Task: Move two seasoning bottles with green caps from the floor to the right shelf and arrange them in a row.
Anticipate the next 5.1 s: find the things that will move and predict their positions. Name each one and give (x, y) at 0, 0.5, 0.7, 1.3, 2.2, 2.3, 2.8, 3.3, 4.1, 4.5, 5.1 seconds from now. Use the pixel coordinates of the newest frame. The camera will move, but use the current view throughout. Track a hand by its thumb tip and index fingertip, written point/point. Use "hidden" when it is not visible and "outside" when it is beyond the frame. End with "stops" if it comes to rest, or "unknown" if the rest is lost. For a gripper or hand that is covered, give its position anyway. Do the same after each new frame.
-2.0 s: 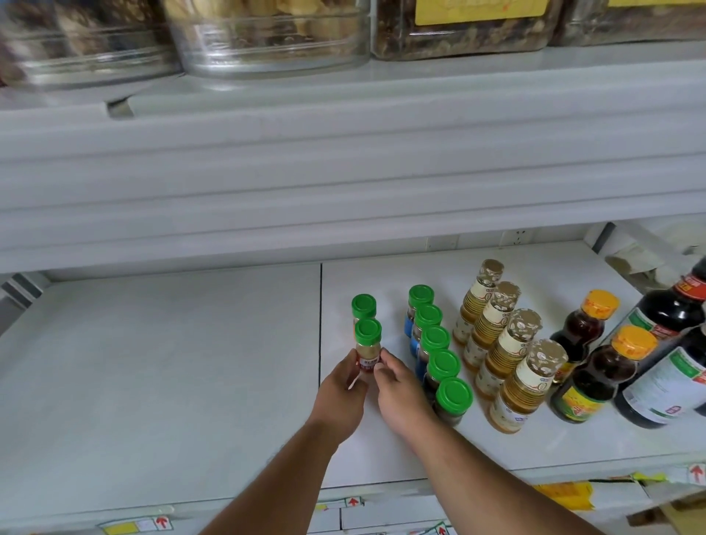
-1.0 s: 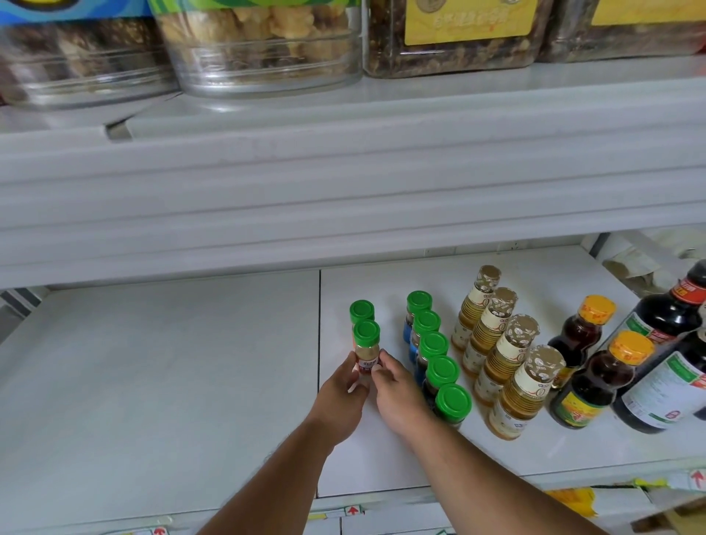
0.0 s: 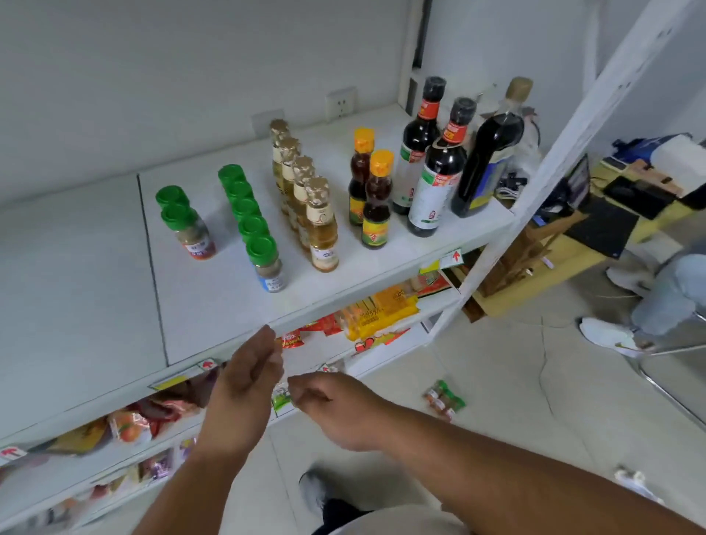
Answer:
green-capped seasoning bottle: (451, 407) (451, 407) (451, 407) (451, 407) (456, 411) (457, 412) (463, 414) (500, 376) (572, 317) (564, 345) (418, 387)
green-capped seasoning bottle: (443, 400) (443, 400) (443, 400) (443, 400) (443, 400) (449, 402) (454, 407) (485, 372) (513, 330) (517, 372) (356, 439)
left hand: (279, 356)/(272, 330) (473, 429)/(461, 412) (491, 410)/(477, 395) (461, 401)/(452, 393) (446, 403)/(444, 402) (448, 400)/(446, 401) (459, 406)/(455, 405) (491, 369)/(487, 370) (523, 314)/(515, 324) (533, 353)/(516, 366) (370, 414)/(359, 425)
right hand: (298, 389)/(289, 407) (566, 439)/(573, 455) (594, 440)/(614, 450) (506, 414)/(505, 418) (457, 409)/(457, 415) (457, 407)/(457, 413) (459, 410)/(463, 415) (497, 374)/(496, 375) (562, 306)/(559, 302) (554, 341)/(552, 333) (399, 386)/(403, 374)

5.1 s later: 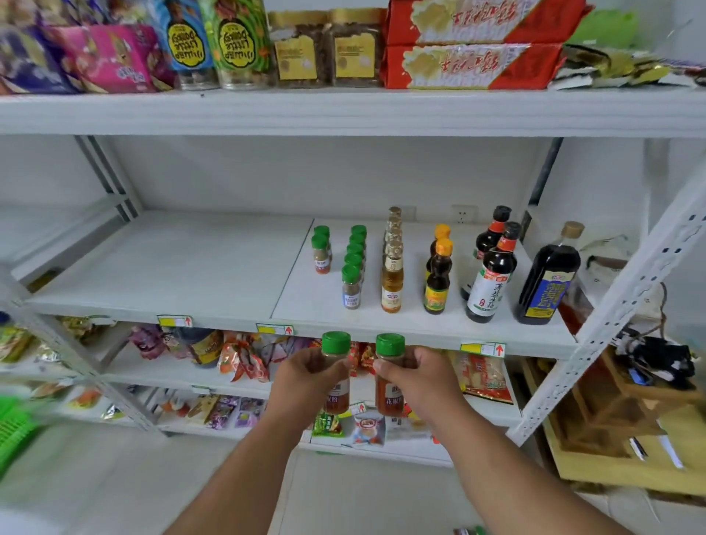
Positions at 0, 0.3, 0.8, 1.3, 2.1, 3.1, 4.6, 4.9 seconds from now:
green-capped seasoning bottle: (389, 374) (366, 355) (347, 321) (309, 298) (305, 287) (306, 289) (319, 267) (319, 265)
green-capped seasoning bottle: (336, 372) (317, 351) (308, 313) (260, 287) (264, 278) stops
left hand: (350, 360)/(342, 366) (329, 341)/(324, 342) (316, 310)/(312, 310) (270, 287)/(266, 280) (269, 283)/(267, 276) (294, 304)/(308, 293) (309, 289)/(317, 270) (309, 288)/(316, 267)
right hand: (376, 361)/(384, 360) (352, 340)/(360, 339) (332, 308)/(346, 307) (293, 290)/(309, 287) (290, 287)/(306, 282) (311, 297)/(311, 289) (322, 275)/(324, 268) (323, 272)/(324, 265)

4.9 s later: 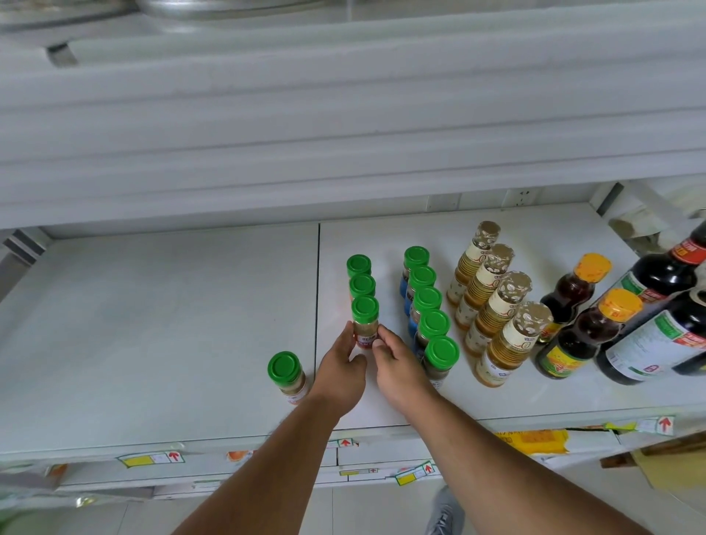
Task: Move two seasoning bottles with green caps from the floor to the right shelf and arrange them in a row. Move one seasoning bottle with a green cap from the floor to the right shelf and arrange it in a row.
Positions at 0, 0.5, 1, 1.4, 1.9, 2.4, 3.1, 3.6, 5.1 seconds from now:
green-capped seasoning bottle: (289, 377) (289, 377) (289, 377) (296, 379) (360, 380) (373, 379) (372, 360) (370, 346) (371, 348)
left hand: (356, 361)/(356, 321) (359, 388)/(345, 351) (265, 429)/(265, 396) (283, 431)/(298, 377) (344, 425)/(356, 373) (360, 423)/(366, 376) (360, 402)/(368, 357) (360, 387)/(368, 347) (455, 494)/(458, 470)
right hand: (379, 340)/(373, 321) (369, 364)/(369, 344) (318, 389)/(318, 366) (311, 397)/(299, 379) (376, 398)/(361, 375) (393, 398)/(386, 375) (391, 377)/(373, 355) (385, 364)/(371, 345) outside/(491, 524)

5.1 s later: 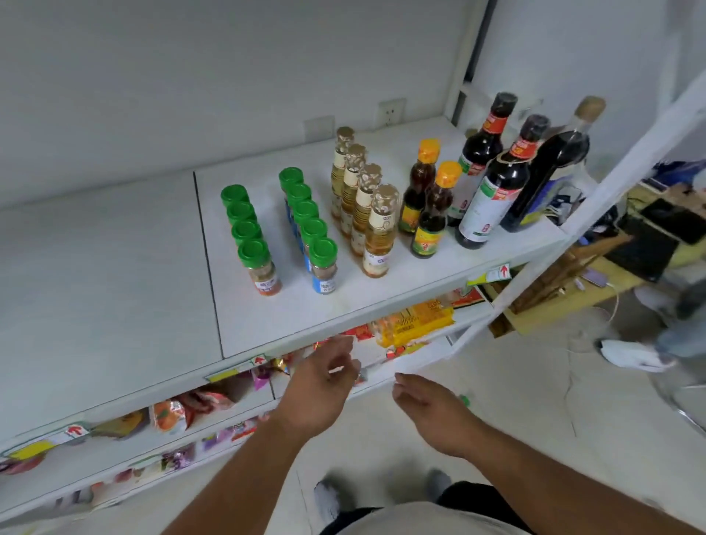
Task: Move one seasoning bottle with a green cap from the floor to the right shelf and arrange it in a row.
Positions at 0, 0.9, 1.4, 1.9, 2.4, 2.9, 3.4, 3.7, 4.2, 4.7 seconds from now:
green-capped seasoning bottle: (464, 400) (464, 400) (464, 400) (462, 402) (523, 359) (563, 343) (472, 368) (372, 373) (318, 327) (278, 309)
left hand: (354, 362)/(355, 345) (503, 400)/(486, 388) (463, 405)/(449, 394) (458, 410)/(443, 398) (524, 385)/(498, 376) (560, 384)/(542, 370) (483, 406)/(461, 392) (387, 405)/(376, 391) (343, 362)/(325, 350) (299, 348)/(280, 332)
right hand: (395, 394)/(392, 380) (537, 400)/(532, 412) (469, 400)/(468, 413) (456, 400)/(456, 406) (510, 360)/(520, 367) (549, 343)/(542, 339) (461, 368)/(459, 365) (360, 379)/(359, 365) (311, 332)/(312, 321) (268, 313)/(272, 300)

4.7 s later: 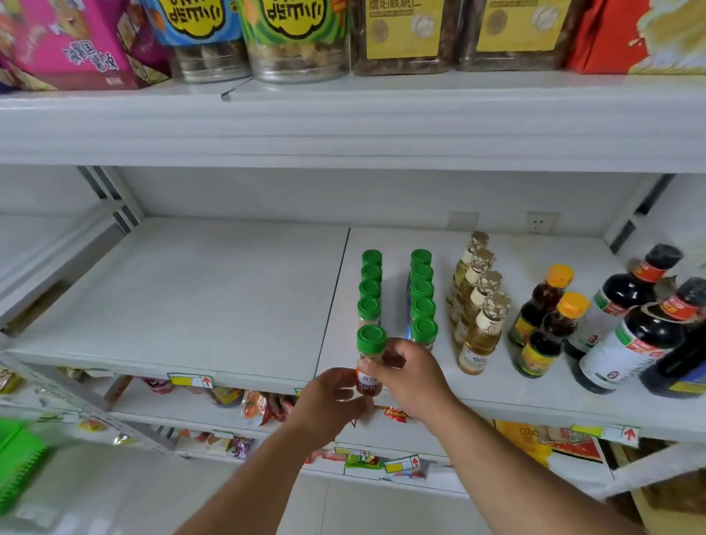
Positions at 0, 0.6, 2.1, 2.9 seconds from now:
green-capped seasoning bottle: (371, 361) (361, 349) (365, 343) (365, 339)
left hand: (374, 402)/(364, 381) (359, 381)/(363, 356) (350, 369)/(368, 349) (352, 366)/(370, 346)
right hand: (362, 361)/(369, 352) (359, 357)/(363, 346) (382, 356)/(375, 342) (381, 352)/(370, 334)

